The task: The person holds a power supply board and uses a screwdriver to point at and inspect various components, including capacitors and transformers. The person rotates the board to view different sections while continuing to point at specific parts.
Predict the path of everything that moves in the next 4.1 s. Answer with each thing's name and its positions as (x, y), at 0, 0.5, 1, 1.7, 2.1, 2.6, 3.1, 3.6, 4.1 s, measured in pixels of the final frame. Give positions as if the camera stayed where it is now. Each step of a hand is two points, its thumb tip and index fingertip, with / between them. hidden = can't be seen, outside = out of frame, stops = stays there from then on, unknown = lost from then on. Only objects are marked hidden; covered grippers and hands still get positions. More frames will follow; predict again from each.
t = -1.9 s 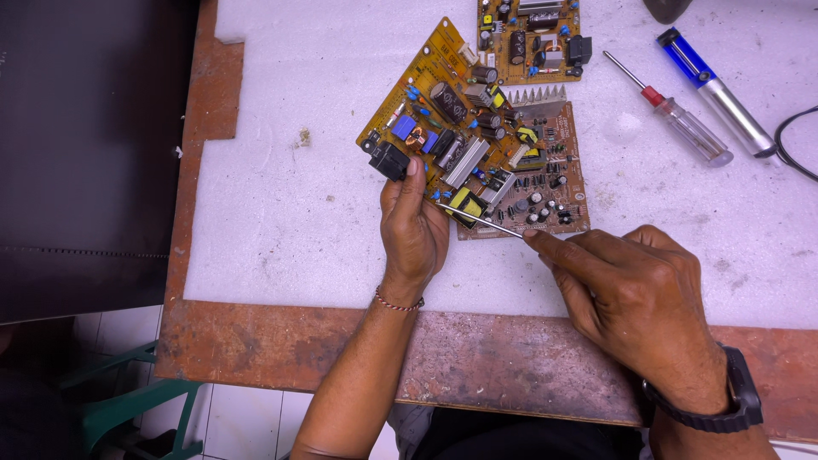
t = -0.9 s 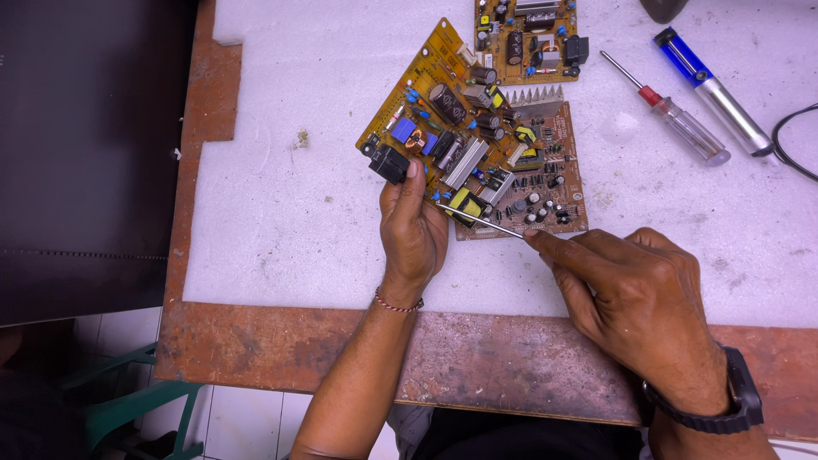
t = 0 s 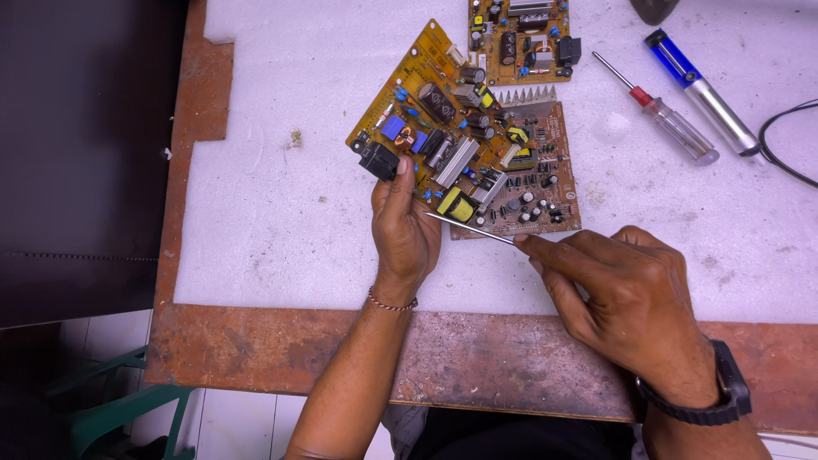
large yellow-brown power supply board: (437, 123) (436, 128) (449, 137) (443, 135) (437, 134) (440, 128) (432, 126) (418, 121) (426, 119)
screwdriver with yellow and black handle: (514, 243) (517, 237) (547, 216) (537, 216) (534, 218) (529, 213) (537, 210) (522, 218) (527, 217)
left hand: (405, 162)/(414, 136) (418, 165)/(416, 135) (425, 169)/(412, 126) (407, 154)/(440, 130) (403, 147)/(443, 119) (442, 162)/(457, 134) (431, 158)/(468, 127) (434, 171)/(451, 147) (440, 168)/(459, 135)
right hand: (547, 256)/(522, 241) (546, 253)/(529, 239) (561, 229)/(557, 212) (546, 225)/(544, 211) (541, 226)/(539, 212) (528, 231)/(530, 208) (544, 225)/(536, 212) (554, 242)/(525, 213) (576, 246)/(526, 212)

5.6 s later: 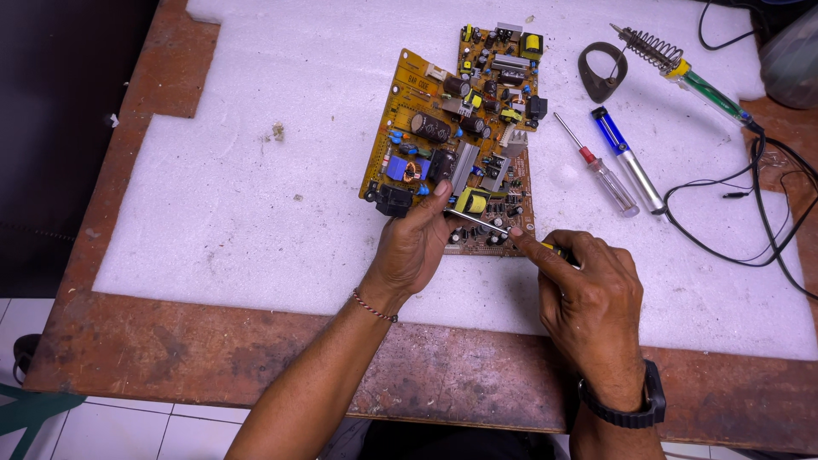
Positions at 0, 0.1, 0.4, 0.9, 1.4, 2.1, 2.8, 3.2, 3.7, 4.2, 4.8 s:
large yellow-brown power supply board: (442, 141) (443, 140) (447, 143) (446, 142) (446, 142) (446, 141) (440, 140) (444, 141) (485, 174) (489, 187) (492, 190)
screwdriver with yellow and black handle: (518, 235) (518, 235) (519, 235) (519, 235) (519, 236) (520, 238) (512, 249) (511, 249) (524, 266) (542, 250) (521, 277)
left hand: (446, 186)/(462, 161) (446, 186)/(459, 159) (451, 188)/(459, 160) (450, 188)/(465, 171) (450, 187)/(465, 163) (449, 186)/(463, 158) (439, 178)/(465, 168) (444, 183)/(466, 160) (486, 223)/(518, 239) (490, 224)/(514, 206) (503, 217)/(521, 211)
right hand: (550, 266)/(517, 234) (549, 263)/(517, 233) (549, 264)/(517, 231) (554, 265)/(518, 232) (552, 265)/(518, 235) (560, 268)/(519, 235) (553, 276)/(511, 247) (535, 271)/(512, 241) (506, 249)/(517, 230) (520, 246)/(542, 224) (519, 245)/(521, 240)

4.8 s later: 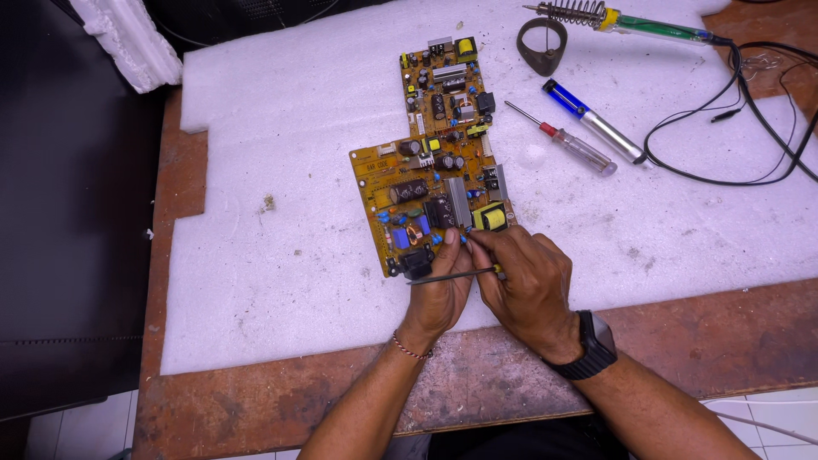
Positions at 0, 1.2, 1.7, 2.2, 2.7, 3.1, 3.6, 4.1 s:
large yellow-brown power supply board: (432, 201) (436, 193) (439, 189) (440, 192) (459, 188) (486, 180) (478, 188) (479, 200)
screwdriver with yellow and black handle: (481, 271) (515, 268) (518, 244) (525, 231) (541, 211) (564, 196) (545, 201) (550, 192)
left hand: (452, 221)/(468, 210) (453, 226)/(477, 225) (470, 248)/(465, 222) (479, 252)/(469, 225) (480, 250)/(474, 226) (436, 228)/(427, 202) (426, 233)/(403, 186) (410, 213)/(418, 193)
right hand: (471, 242)/(469, 237) (502, 237)/(511, 248) (504, 224)/(515, 202) (503, 217)/(536, 173) (505, 206)/(517, 180) (537, 192)/(555, 169) (522, 191)/(543, 167) (532, 195)/(549, 157)

